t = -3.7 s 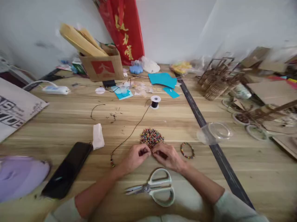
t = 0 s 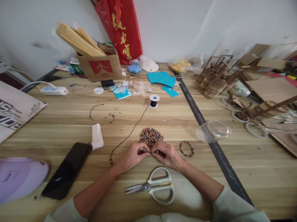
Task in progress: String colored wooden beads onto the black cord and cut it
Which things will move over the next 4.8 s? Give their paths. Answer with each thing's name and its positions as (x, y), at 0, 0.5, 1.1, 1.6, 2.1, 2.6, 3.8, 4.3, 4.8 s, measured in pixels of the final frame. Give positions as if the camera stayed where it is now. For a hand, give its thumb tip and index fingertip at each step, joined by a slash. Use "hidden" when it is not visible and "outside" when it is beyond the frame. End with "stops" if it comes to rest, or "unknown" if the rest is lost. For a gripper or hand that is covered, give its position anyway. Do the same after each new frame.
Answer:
left hand: (150, 155)/(149, 155) (150, 155)/(150, 155) (150, 156)/(150, 153) (148, 153)/(151, 154) (151, 155)/(151, 153) (150, 155)/(149, 156) (149, 153)/(148, 156) (144, 148)/(143, 152) (145, 147)/(145, 150)
right hand: (153, 155)/(152, 155) (153, 155)/(152, 155) (152, 156)/(152, 156) (153, 155)/(151, 156) (154, 155)/(152, 156) (154, 155)/(152, 155) (159, 148)/(157, 152) (164, 141)/(163, 151) (157, 150)/(154, 152)

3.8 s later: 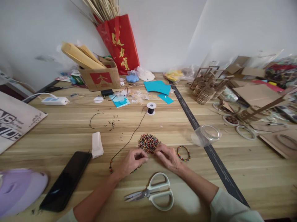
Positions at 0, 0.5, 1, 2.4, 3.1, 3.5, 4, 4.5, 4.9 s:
left hand: (148, 159)/(147, 161) (143, 154)/(142, 158) (144, 152)/(144, 156) (146, 159)/(148, 161) (148, 157)/(147, 160) (146, 154)/(144, 158) stops
right hand: (157, 153)/(156, 157) (161, 146)/(162, 156) (155, 155)/(153, 157) (156, 147)/(158, 155) (160, 145)/(163, 152) (160, 144)/(161, 149) (158, 154)/(159, 155) stops

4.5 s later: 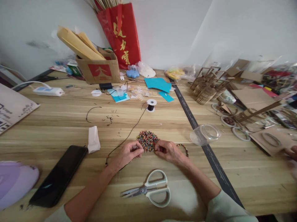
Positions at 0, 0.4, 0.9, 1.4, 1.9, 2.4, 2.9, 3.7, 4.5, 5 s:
left hand: (145, 150)/(141, 153) (145, 150)/(141, 154) (145, 150)/(142, 153) (145, 152)/(143, 154) (144, 156)/(146, 159) stops
right hand: (157, 152)/(157, 153) (158, 152)/(157, 152) (158, 151)/(156, 152) (157, 150)/(156, 151) (151, 157)/(151, 158) stops

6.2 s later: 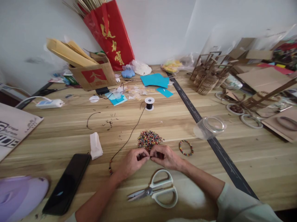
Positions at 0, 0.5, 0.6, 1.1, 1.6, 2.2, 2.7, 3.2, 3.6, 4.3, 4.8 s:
left hand: (148, 158)/(149, 159) (147, 158)/(150, 159) (147, 159)/(150, 160) (148, 160)/(149, 161) (147, 154)/(148, 157) (149, 160)/(149, 158) (149, 159)/(149, 160) (149, 160)/(148, 162) (148, 158)/(148, 160) (146, 152)/(144, 154) (147, 152)/(144, 154)
right hand: (151, 158)/(151, 159) (151, 159)/(151, 159) (151, 159)/(151, 159) (150, 160)/(151, 160) (152, 161)/(151, 162) (153, 159)/(151, 160) (152, 160)/(151, 160) (152, 161)/(150, 161) (159, 144)/(158, 147) (156, 151)/(155, 152) (156, 150)/(153, 151)

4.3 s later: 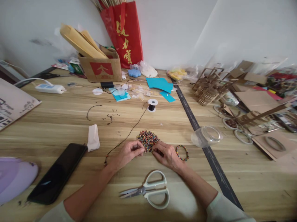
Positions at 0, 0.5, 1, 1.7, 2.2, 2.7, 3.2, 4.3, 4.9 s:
left hand: (145, 150)/(142, 153) (146, 150)/(143, 152) (145, 150)/(143, 152) (145, 150)/(143, 152) (145, 152)/(144, 154) (145, 155)/(146, 156) (146, 156)/(147, 157) (146, 157)/(147, 158) (146, 158)/(147, 159)
right hand: (154, 152)/(152, 153) (154, 150)/(151, 151) (154, 150)/(151, 151) (154, 151)/(151, 151) (154, 151)/(151, 152) (151, 155)/(150, 156) (150, 156)/(150, 156) (149, 157)/(148, 157) (149, 159)/(149, 160)

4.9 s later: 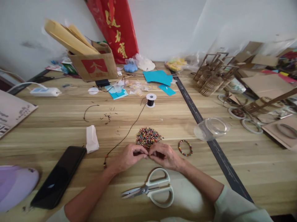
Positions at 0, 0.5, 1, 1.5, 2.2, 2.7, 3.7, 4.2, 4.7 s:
left hand: (147, 157)/(148, 158) (148, 157)/(148, 157) (147, 153)/(147, 155) (149, 153)/(148, 155) (148, 157)/(147, 158) (147, 154)/(145, 155) (145, 149)/(144, 150) stops
right hand: (149, 158)/(149, 158) (150, 157)/(150, 158) (151, 157)/(149, 158) (152, 156)/(150, 157) (151, 158)/(149, 158) (160, 140)/(160, 142) (159, 144)/(156, 144) stops

